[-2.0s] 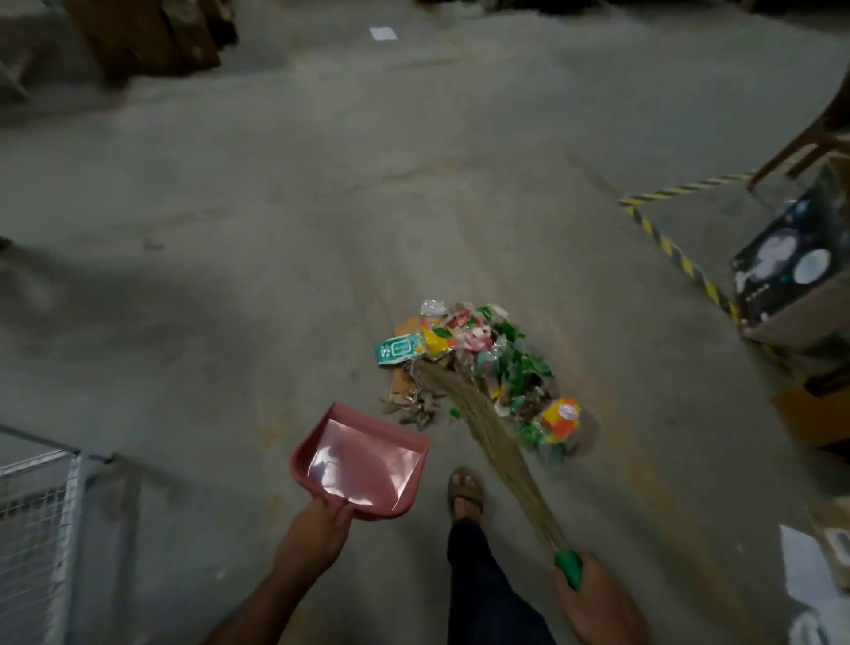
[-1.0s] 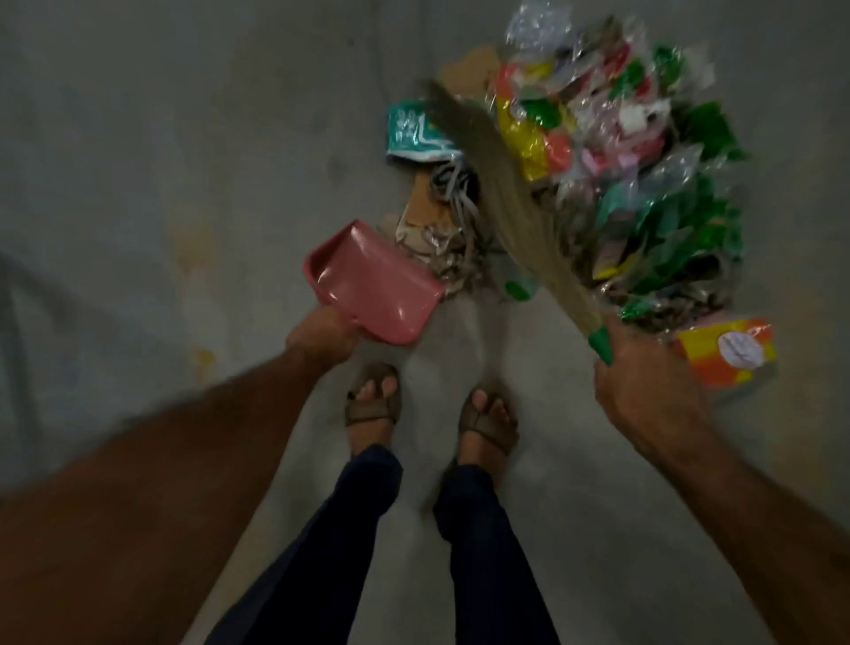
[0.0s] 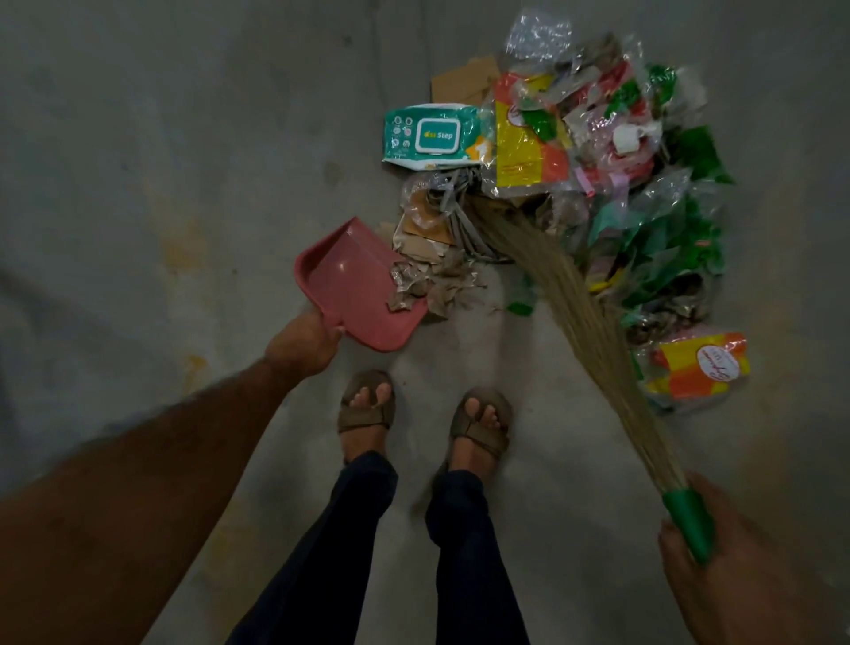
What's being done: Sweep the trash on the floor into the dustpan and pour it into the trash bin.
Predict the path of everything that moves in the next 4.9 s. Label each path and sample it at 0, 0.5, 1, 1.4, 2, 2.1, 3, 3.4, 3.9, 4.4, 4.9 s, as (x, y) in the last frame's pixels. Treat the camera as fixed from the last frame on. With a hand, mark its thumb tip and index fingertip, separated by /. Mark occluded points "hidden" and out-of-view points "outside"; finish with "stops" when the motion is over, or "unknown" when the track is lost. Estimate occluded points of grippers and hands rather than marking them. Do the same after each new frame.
red plastic dustpan: (359, 283) (392, 258) (372, 277) (373, 239) (380, 241) (380, 254) (388, 258) (478, 227) (467, 252) (460, 314) (572, 625)
grass broom with green handle: (604, 356) (555, 386) (599, 363) (576, 188) (527, 254) (510, 290) (636, 304) (645, 219) (586, 356) (593, 478) outside
teal wet wipes packet: (437, 136) (437, 136) (437, 136) (437, 136) (376, 156) (364, 177) (403, 185) (480, 195) hidden hidden hidden
large yellow and orange wrapper: (527, 140) (527, 140) (527, 140) (527, 140) (502, 171) (504, 172) (504, 172) (525, 156) (462, 166) (485, 149) outside
red and clear plastic bag: (614, 146) (614, 146) (614, 146) (614, 146) (614, 146) (614, 146) (614, 146) (590, 148) (558, 151) (571, 173) outside
clear plastic scrap: hidden hidden (408, 175) (366, 135) (315, 86) stops
heap of green wrappers and paper scraps: (651, 239) (651, 239) (651, 239) (651, 239) (651, 239) (651, 239) (651, 239) (656, 225) (629, 235) stops
left hand: (340, 329)/(331, 324) (361, 296)/(348, 288) (345, 322)/(333, 318) (351, 283)/(336, 281) (346, 258)/(336, 262) (347, 262)/(336, 263) (352, 292)/(342, 286) (450, 252)/(434, 247) (445, 282)/(437, 271) (423, 367)/(417, 356) outside
right hand: (661, 532)/(688, 470) (647, 550)/(645, 475) (663, 559)/(678, 481) (616, 307)/(643, 249) (610, 312)/(594, 264) (606, 349)/(588, 300) (655, 480)/(699, 423) (679, 321)/(695, 273) (634, 484)/(650, 419) outside/(707, 625) outside

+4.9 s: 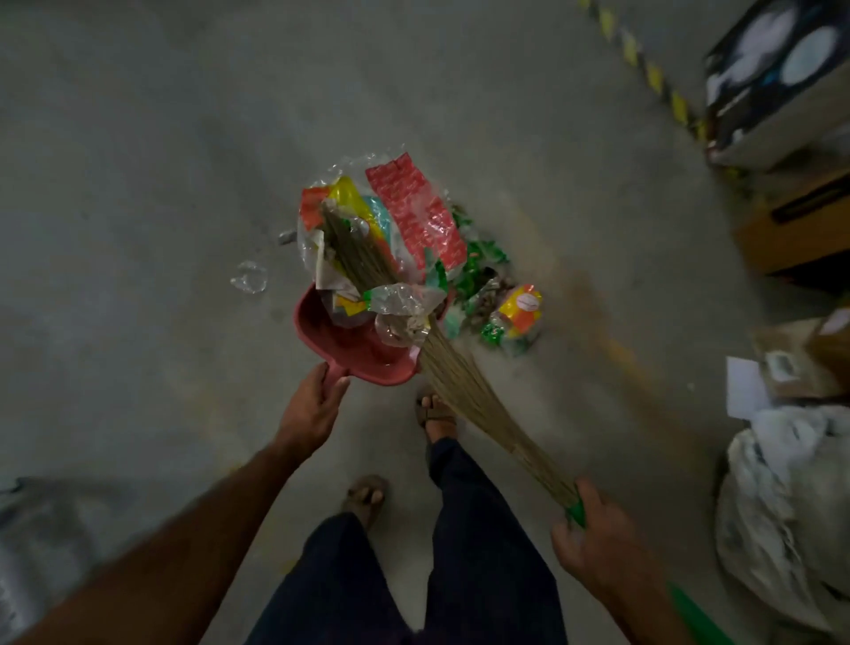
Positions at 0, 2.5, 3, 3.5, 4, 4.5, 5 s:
red plastic dustpan: (365, 335) hidden hidden outside outside outside outside
grass broom with green handle: (478, 402) outside outside outside outside outside outside
large yellow and orange wrapper: (339, 219) outside hidden hidden hidden hidden hidden
red and clear plastic bag: (417, 213) outside outside stops
right hand: (557, 521)/(573, 490) outside unknown

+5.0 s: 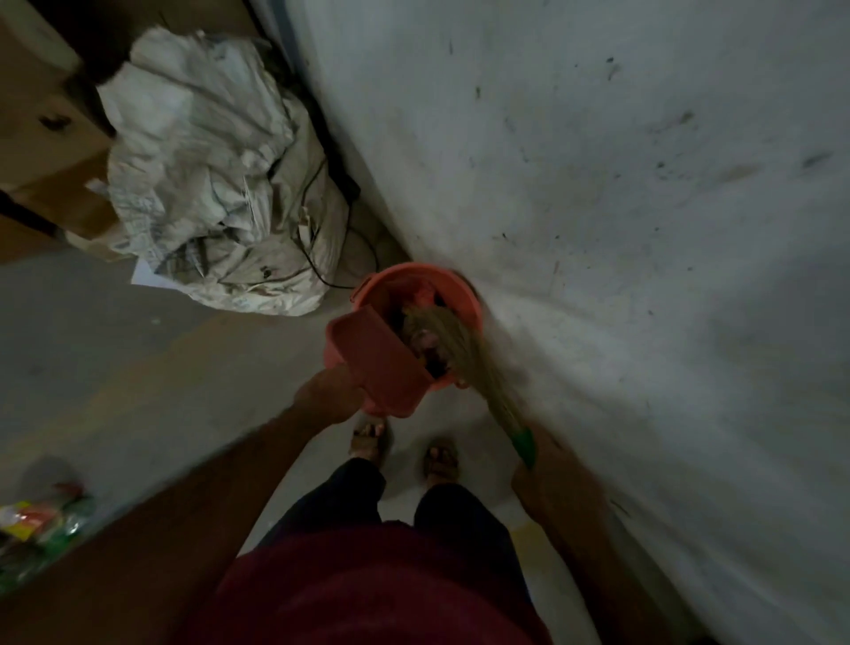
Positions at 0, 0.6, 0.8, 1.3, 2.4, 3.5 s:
red plastic dustpan: (379, 360) (349, 415) (282, 460) outside outside (25, 620)
grass broom with green handle: (489, 383) (477, 399) (388, 423) outside outside outside
yellow and orange packet with white label: (27, 520) (27, 520) (27, 520) (27, 520) (27, 520) (28, 592)
heap of green wrappers and paper scraps: (24, 559) (24, 559) (24, 559) (24, 559) (24, 559) outside
left hand: (361, 388)/(362, 374) (329, 478)/(330, 443) (275, 532)/(265, 510) outside outside (34, 637)/outside
right hand: (525, 459)/(534, 420) (536, 488)/(552, 471) (473, 506)/(488, 496) outside outside (28, 563)/(13, 554)

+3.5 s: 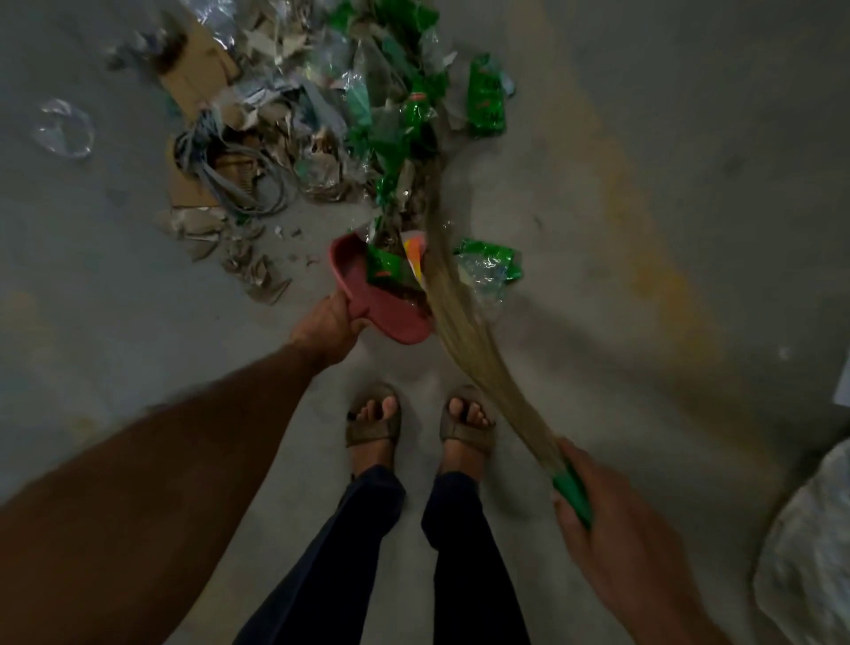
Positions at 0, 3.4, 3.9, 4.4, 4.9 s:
red plastic dustpan: (388, 290) outside outside outside hidden
grass broom with green handle: (485, 366) outside outside outside hidden
heap of green wrappers and paper scraps: (339, 120) hidden hidden (344, 92) (344, 92)
left hand: (366, 320)/(346, 305) outside outside outside unknown
right hand: (551, 492)/(559, 428) outside outside outside unknown

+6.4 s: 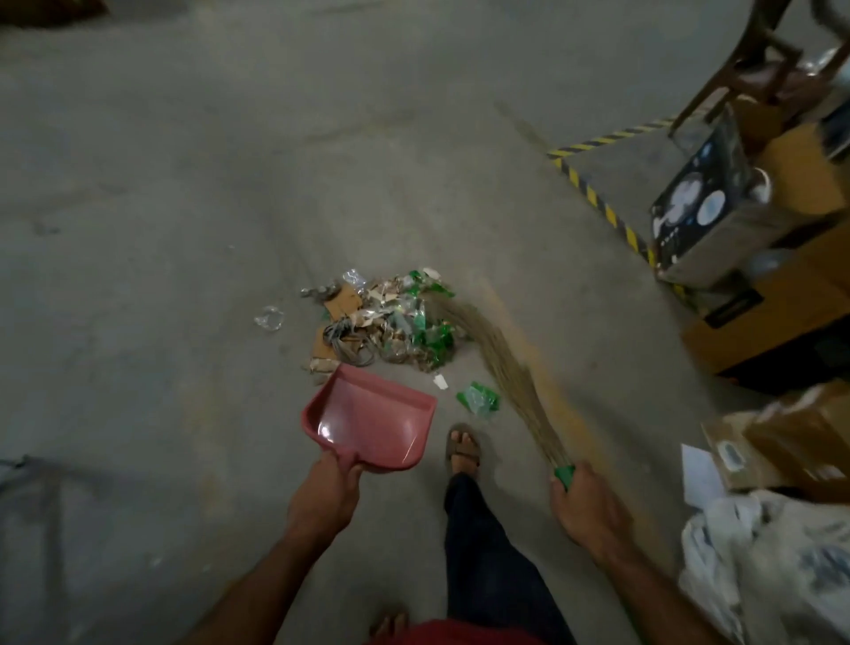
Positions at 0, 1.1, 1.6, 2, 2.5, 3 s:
red plastic dustpan: (369, 419) (406, 346) (400, 351) (407, 338) (412, 331) (414, 329)
grass broom with green handle: (521, 392) (458, 323) (461, 353) (485, 313) (460, 331) (464, 351)
heap of green wrappers and paper scraps: (392, 322) (407, 322) (415, 314) (420, 309) (417, 305) (438, 289)
left hand: (357, 465)/(355, 456) (402, 359)/(390, 360) (401, 364)/(393, 367) (404, 352)/(397, 353) (411, 346)/(405, 346) (415, 354)/(409, 351)
right hand: (554, 477)/(571, 481) (492, 346)/(490, 339) (504, 386)/(500, 365) (510, 350)/(515, 335) (499, 356)/(497, 344) (515, 394)/(510, 379)

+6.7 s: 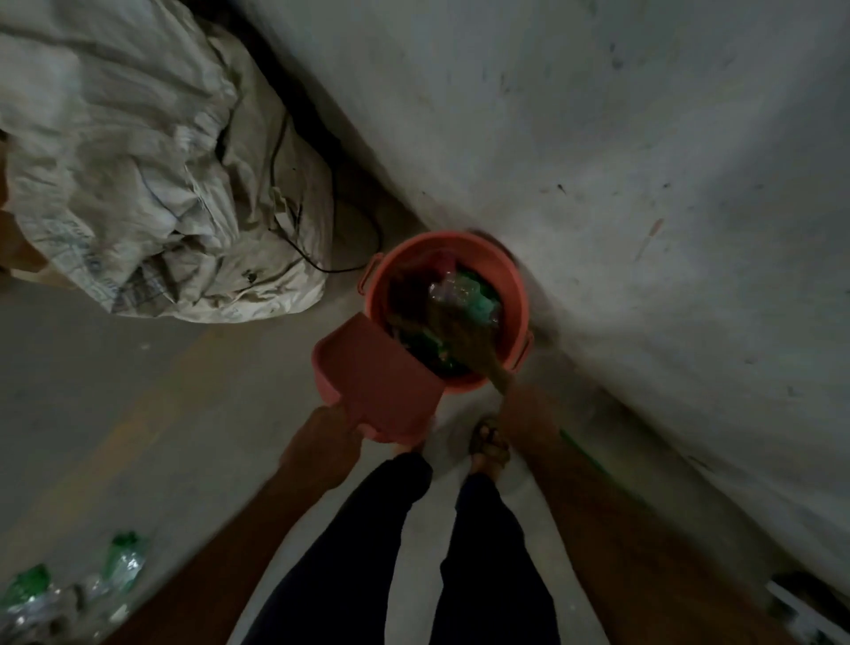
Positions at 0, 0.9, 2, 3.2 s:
red plastic dustpan: (377, 378) (416, 440) outside outside
grass broom with green handle: (481, 356) (580, 443) outside outside
green and clear wrapper: (122, 561) (122, 561) (122, 561) (117, 593)
left hand: (354, 423)/(354, 415) (394, 502)/(392, 468) outside outside
right hand: (517, 395)/(518, 395) (672, 581)/(674, 526) outside outside

